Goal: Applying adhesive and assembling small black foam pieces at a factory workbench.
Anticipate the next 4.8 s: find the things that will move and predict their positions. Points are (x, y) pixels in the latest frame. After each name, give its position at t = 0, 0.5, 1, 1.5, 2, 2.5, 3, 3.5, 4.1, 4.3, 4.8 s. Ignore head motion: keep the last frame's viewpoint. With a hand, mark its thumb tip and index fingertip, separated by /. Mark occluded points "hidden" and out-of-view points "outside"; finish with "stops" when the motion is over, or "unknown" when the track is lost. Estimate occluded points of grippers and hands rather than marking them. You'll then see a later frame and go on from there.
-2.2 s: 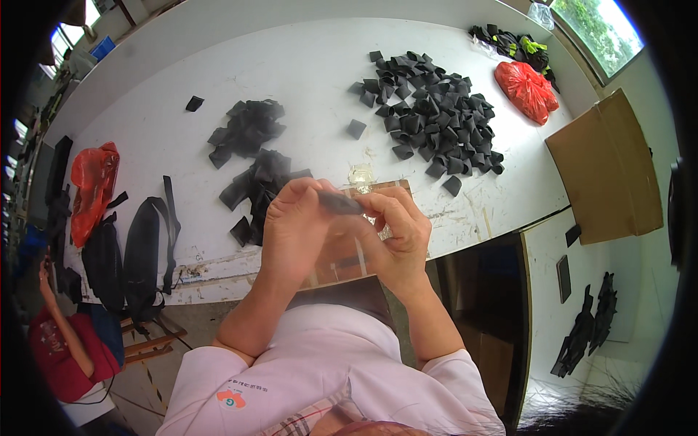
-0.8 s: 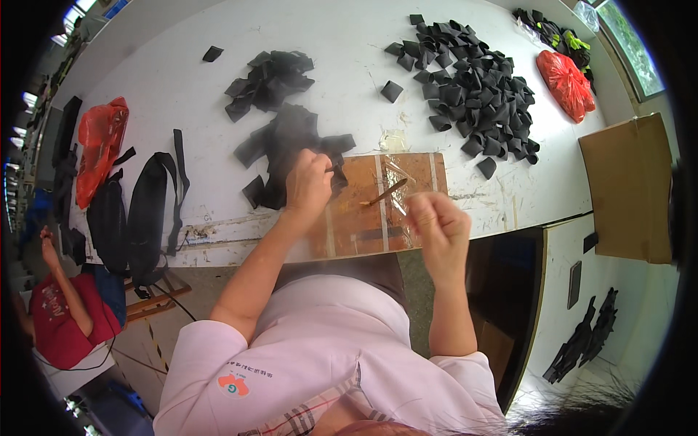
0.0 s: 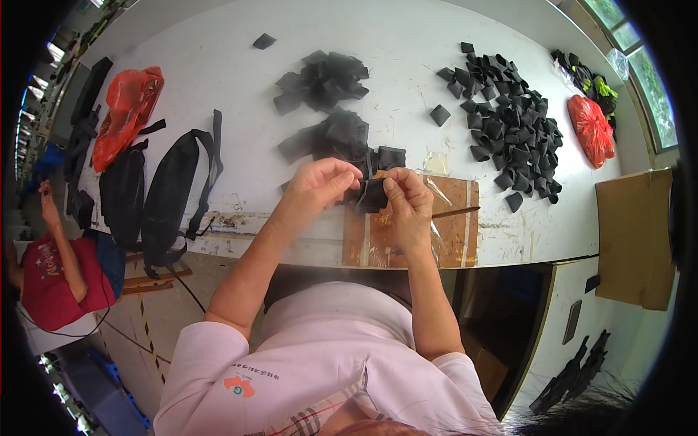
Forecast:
small black fabric piece: (373, 194) (372, 205) (373, 196) (412, 239) (445, 212) (450, 195) (437, 201) hidden hidden hidden hidden
small black fabric piece: (390, 158) (390, 158) (390, 158) (390, 158) (390, 158) (390, 158) (390, 158) (390, 158) (390, 158) (385, 167) (404, 230)
left hand: (349, 175)/(355, 172) (362, 202)/(361, 198) (363, 207)/(364, 207) (396, 232)/(403, 222) (437, 190)/(440, 175) (427, 173)/(434, 176) (435, 205)/(439, 198) (390, 149)/(386, 144) (382, 155)/(378, 143) (375, 160)/(370, 156) (387, 218)/(387, 214)
right hand: (387, 181)/(385, 181) (378, 187)/(376, 186) (374, 217)/(382, 207) (427, 238)/(420, 245) (464, 193)/(452, 214) (448, 215)/(470, 202) (452, 229)/(460, 209) (455, 221)/(442, 222) (394, 230)/(383, 231) (398, 239)/(387, 243) (412, 225)/(398, 224)

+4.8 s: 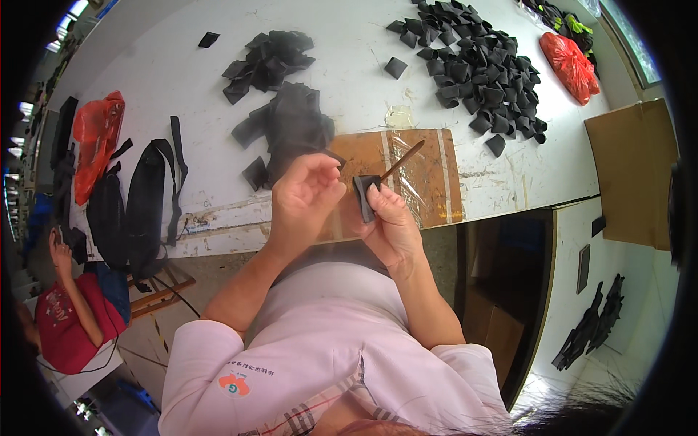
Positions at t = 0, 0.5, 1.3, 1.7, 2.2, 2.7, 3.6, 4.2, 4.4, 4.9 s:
small black fabric piece: (366, 194) (357, 188) (384, 205) (403, 154) (411, 147) (393, 153) hidden hidden hidden hidden
small black fabric piece: hidden hidden hidden hidden hidden hidden (355, 192) (364, 217) (361, 185) (364, 175)
left hand: (341, 184)/(341, 179) (356, 192)/(356, 192) (364, 196)/(366, 187) (376, 139)/(390, 133) (371, 127)/(379, 122) (365, 138)/(367, 139) (350, 210)/(349, 197) (356, 204)/(356, 202) (357, 198)/(354, 196) (349, 183)/(348, 171)
right hand: (375, 188)/(360, 189) (371, 193)/(378, 187) (399, 195)/(394, 207) (418, 130)/(409, 158) (394, 173)/(416, 146) (407, 164)/(411, 157) (369, 188)/(361, 189) (366, 194)/(364, 193) (362, 205)/(370, 196) (369, 194)/(373, 182)

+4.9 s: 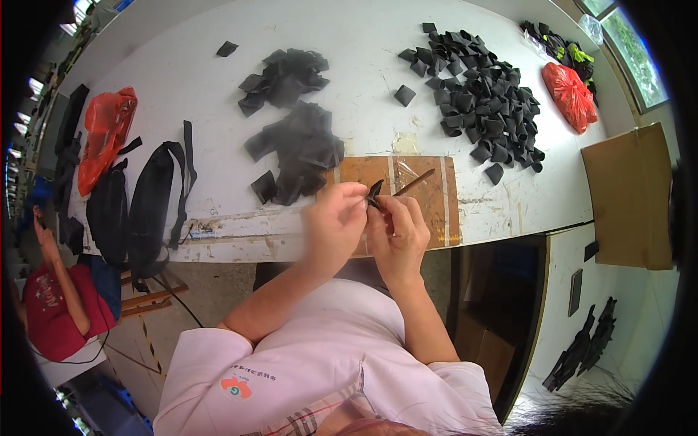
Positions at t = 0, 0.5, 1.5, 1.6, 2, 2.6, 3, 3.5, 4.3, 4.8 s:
small black fabric piece: (373, 195) (386, 223) (410, 168) (404, 167) (409, 173) (420, 179) hidden hidden hidden hidden
small black fabric piece: hidden hidden hidden hidden hidden hidden hidden (345, 213) (361, 211) (382, 206)
left hand: (358, 201)/(358, 190) (374, 221)/(379, 206) (377, 152)/(387, 150) (372, 153)/(384, 149) (412, 178)/(422, 162) (420, 184)/(430, 174) (329, 180)/(318, 168) (335, 223)/(335, 213) (362, 224)/(364, 223) (383, 226)/(375, 213)
right hand: (376, 213)/(381, 203) (405, 219)/(399, 223) (407, 189)/(425, 170) (409, 188)/(423, 172) (420, 188)/(425, 179) (417, 184)/(424, 186) (484, 150)/(468, 152) (361, 198)/(349, 203) (368, 225)/(374, 218) (392, 219)/(395, 215)

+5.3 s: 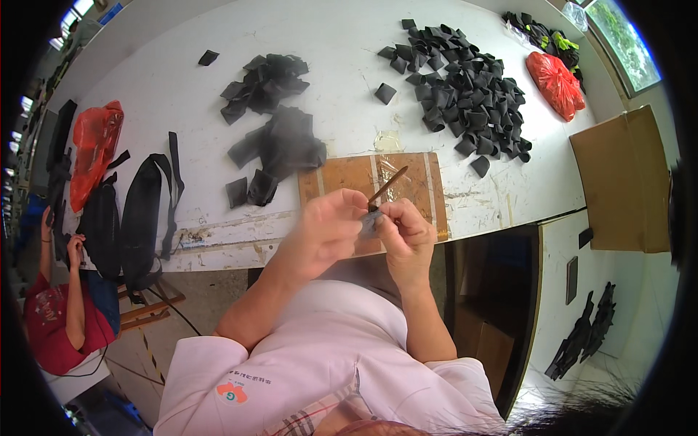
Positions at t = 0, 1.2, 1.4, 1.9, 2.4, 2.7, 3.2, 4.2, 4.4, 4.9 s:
small black fabric piece: (370, 221) (382, 185) (395, 181) (391, 171) (388, 171) (389, 172) (378, 179) (402, 174) (393, 176) (400, 175)
left hand: (360, 224)/(360, 212) (361, 164)/(374, 156) (377, 154)/(379, 130) (355, 158)/(368, 153) (369, 170)/(374, 154) (377, 174)/(381, 161) (368, 173)/(370, 169) (391, 173)/(399, 161) (386, 178)/(391, 166) (385, 176)/(395, 167)
right hand: (379, 216)/(381, 213) (400, 165)/(388, 185) (410, 169)/(407, 164) (386, 184)/(404, 162) (405, 172)/(405, 166) (400, 174)/(401, 168) (392, 184)/(395, 171) (398, 179)/(397, 172) (397, 182)/(397, 173) (399, 185)/(401, 175)

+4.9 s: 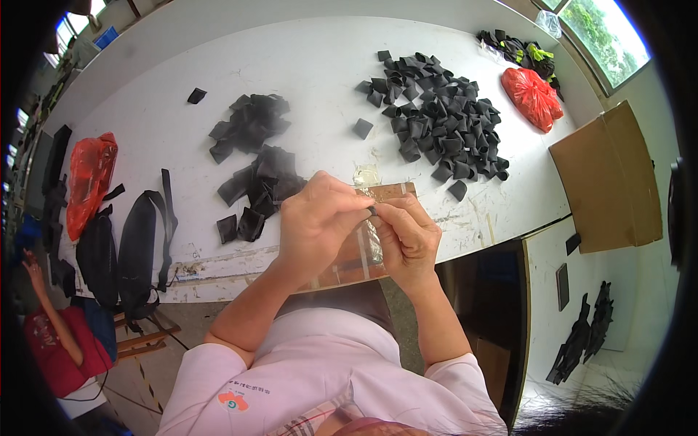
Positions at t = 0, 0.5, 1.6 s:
small black fabric piece: (372, 209) (378, 228) hidden
left hand: (358, 211)/(366, 203) (358, 256)/(349, 229) (248, 215)/(241, 209)
right hand: (372, 217)/(373, 209) (389, 241)/(381, 246) (428, 206)/(424, 203)

